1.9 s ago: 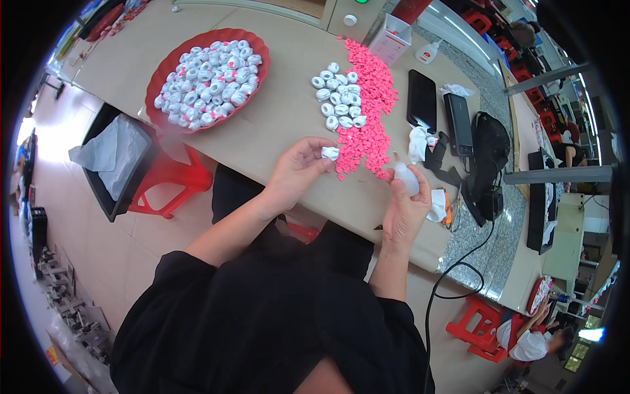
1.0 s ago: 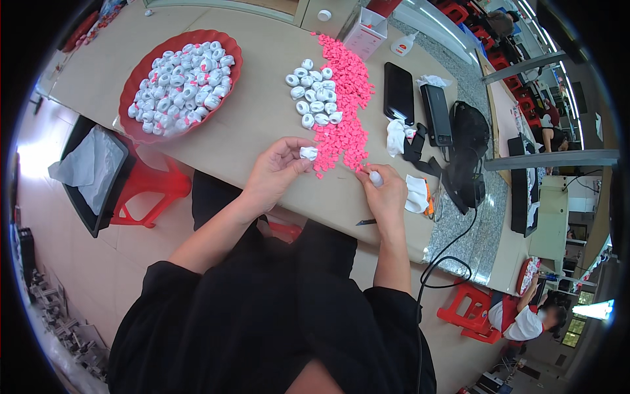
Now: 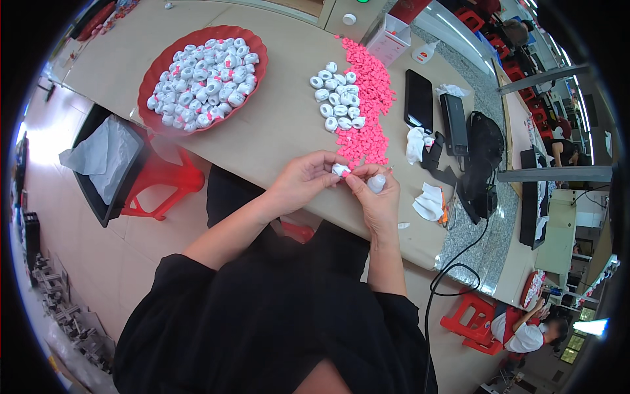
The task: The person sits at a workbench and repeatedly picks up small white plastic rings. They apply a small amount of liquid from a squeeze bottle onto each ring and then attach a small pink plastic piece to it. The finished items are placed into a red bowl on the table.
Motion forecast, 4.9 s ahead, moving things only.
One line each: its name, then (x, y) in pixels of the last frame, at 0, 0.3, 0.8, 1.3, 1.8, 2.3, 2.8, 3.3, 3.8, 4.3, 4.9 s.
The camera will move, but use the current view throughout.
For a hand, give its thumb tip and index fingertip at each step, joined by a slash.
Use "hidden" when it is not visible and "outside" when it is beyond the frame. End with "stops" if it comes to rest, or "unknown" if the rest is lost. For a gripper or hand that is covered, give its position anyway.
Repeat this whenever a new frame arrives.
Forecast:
translucent squeeze bottle: (377, 182) (375, 182) (369, 186) (361, 192) (364, 190) (358, 195) (372, 184) (363, 189) (366, 188) (366, 174) (397, 176)
white plastic ring: (340, 170) (339, 171) (338, 169) (335, 168) (335, 169) (334, 171) (339, 173) (336, 166) (323, 153) hidden hidden
white plastic ring: (331, 124) (331, 124) (331, 124) (331, 124) (331, 124) (331, 124) (331, 124) (331, 124) (331, 124) (331, 123) (335, 158)
small pink plastic piece: (345, 174) (345, 175) (342, 173) (339, 173) (340, 173) (338, 176) (340, 173) (341, 170) (332, 156) hidden hidden
left hand: (337, 176)/(346, 163) (336, 177)/(345, 165) (339, 176)/(343, 165) (336, 173)/(342, 166) (336, 173)/(342, 165) (335, 173)/(342, 167) (338, 164)/(343, 164) (340, 172)/(344, 161) (323, 154)/(325, 137) (335, 131)/(338, 115) (335, 166)/(337, 150)
right hand: (349, 177)/(355, 173) (348, 177)/(353, 172) (346, 175)/(348, 168) (343, 179)/(345, 172) (342, 179)/(344, 173) (343, 181)/(346, 175) (351, 173)/(349, 171) (344, 177)/(346, 168) (342, 179)/(354, 165) (361, 178)/(368, 163) (398, 177)/(402, 166)

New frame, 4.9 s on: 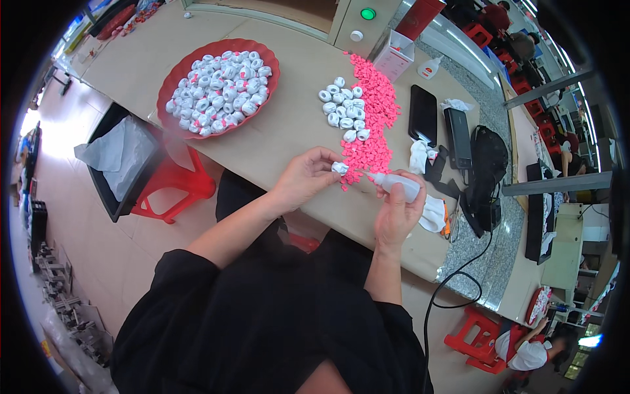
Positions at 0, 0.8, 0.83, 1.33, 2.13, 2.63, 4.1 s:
translucent squeeze bottle: (398, 185) (381, 191) (381, 191) (381, 190) (379, 191) (381, 191) (415, 197)
right hand: (398, 186)/(403, 176) (375, 190)/(386, 184) (375, 190)/(386, 184) (374, 189)/(384, 183) (369, 189)/(384, 183) (371, 189)/(385, 183) (400, 192)/(405, 186)

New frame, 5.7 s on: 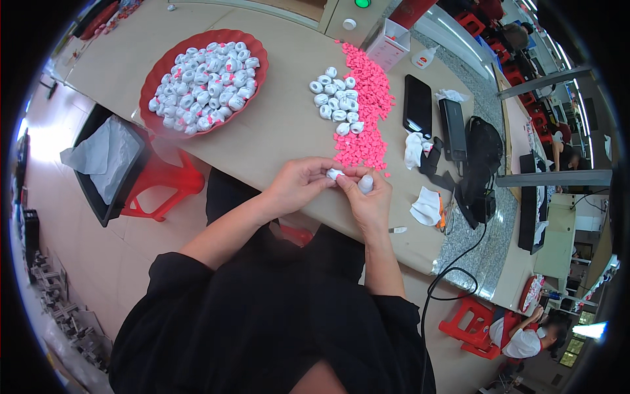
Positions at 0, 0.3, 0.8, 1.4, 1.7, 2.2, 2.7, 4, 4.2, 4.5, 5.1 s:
translucent squeeze bottle: (366, 183) (365, 186) (354, 194) (367, 181) (364, 182) (353, 191) (357, 189) (388, 189) (383, 193) stops
white plastic ring: (343, 128) (343, 128) (343, 128) (343, 128) (343, 128) (343, 128) (343, 128) (333, 171) stops
small pink plastic piece: (340, 177) (337, 171) (336, 174) (342, 165) (339, 168) (336, 170) (337, 168) hidden hidden hidden hidden
left hand: (333, 181)/(343, 168) (332, 173)/(340, 161) (333, 172)/(340, 164) (335, 167)/(341, 160) (336, 171)/(341, 161) (333, 172)/(338, 159) (333, 168)/(336, 154) (334, 179)/(339, 164) stops
right hand: (341, 176)/(345, 171) (341, 175)/(342, 169) (339, 181)/(344, 175) (346, 169)/(345, 164) (343, 171)/(343, 164) (339, 179)/(342, 171) (342, 176)/(347, 169) (385, 188)/(391, 179) (378, 192)/(385, 183) (374, 195)/(382, 186) (372, 193)/(381, 187)

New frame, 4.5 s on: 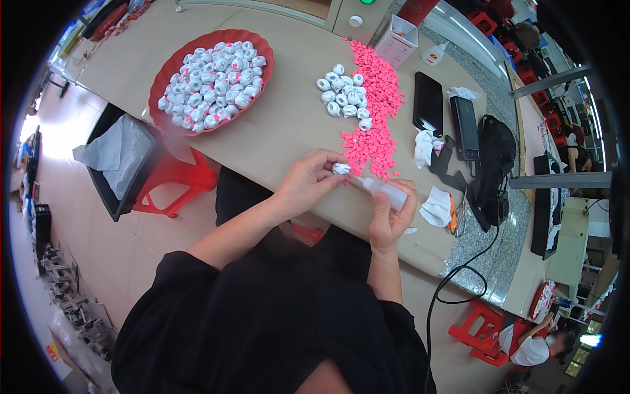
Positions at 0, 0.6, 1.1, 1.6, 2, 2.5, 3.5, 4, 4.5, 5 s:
translucent squeeze bottle: (387, 192) (386, 192) (385, 192) (382, 194) (384, 194) (385, 195) (409, 186) (392, 193) (379, 188) (374, 186)
small pink plastic piece: hidden hidden hidden hidden hidden hidden hidden (362, 181) (347, 181) (346, 176)
right hand: (380, 193)/(389, 184) (379, 192)/(388, 185) (377, 192)/(388, 184) (370, 193)/(386, 185) (372, 193)/(388, 186) (373, 194)/(387, 186) (398, 180)/(403, 173) (366, 183)/(366, 178) (352, 183)/(358, 180) (349, 178)/(352, 173)

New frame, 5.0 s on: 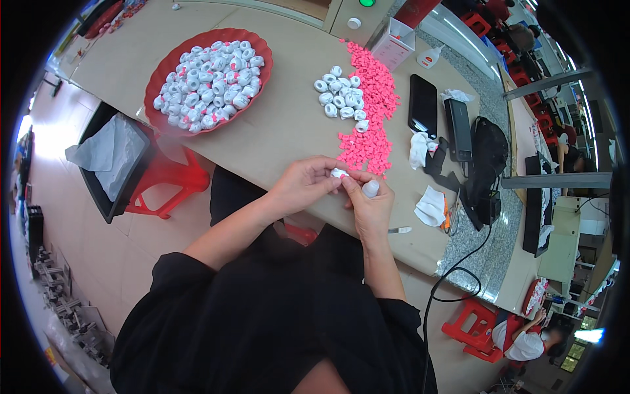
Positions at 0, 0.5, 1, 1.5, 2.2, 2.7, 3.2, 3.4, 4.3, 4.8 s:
translucent squeeze bottle: (371, 187) (359, 198) (360, 195) (366, 192) (383, 181) (406, 177) (392, 177) (385, 184) (376, 189) (376, 188)
white plastic ring: (339, 173) (337, 173) (337, 171) (325, 154) hidden hidden hidden hidden hidden hidden
white plastic ring: (331, 110) (331, 110) (331, 110) (331, 110) (328, 119) (342, 121) (327, 160) (331, 161) stops
small pink plastic piece: (344, 177) (343, 179) (343, 176) (334, 158) hidden hidden hidden hidden hidden hidden
left hand: (338, 180)/(347, 170) (337, 177)/(344, 167) (338, 174)/(345, 167) (322, 153)/(325, 140) (324, 124)/(323, 114) (338, 131)/(348, 117) (334, 166)/(337, 151) (333, 169)/(338, 153) stops
right hand: (346, 179)/(349, 174) (344, 182)/(346, 176) (345, 182)/(349, 175) (348, 178)/(354, 170) (382, 181)/(386, 169) (409, 178)/(408, 168) (386, 175)/(394, 166) (380, 183)/(388, 175) (366, 188)/(380, 180) (366, 187)/(380, 180)

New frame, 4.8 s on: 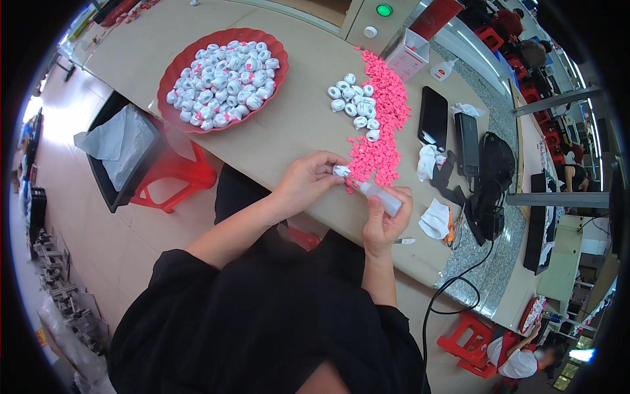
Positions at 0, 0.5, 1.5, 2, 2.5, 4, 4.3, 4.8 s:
translucent squeeze bottle: (382, 198) (380, 196) (403, 195) (412, 195) (423, 206) (379, 201) (375, 199) (370, 201)
white plastic ring: (341, 170) (341, 171) (341, 170) (339, 169) (332, 159) (347, 185) (344, 183) (344, 180)
left hand: (341, 179)/(346, 164) (341, 179)/(346, 165) (341, 180)/(345, 164) (340, 178)/(343, 163) (332, 168)/(335, 154) (345, 191)/(355, 180) (345, 190)/(354, 181) (345, 184)/(352, 175)

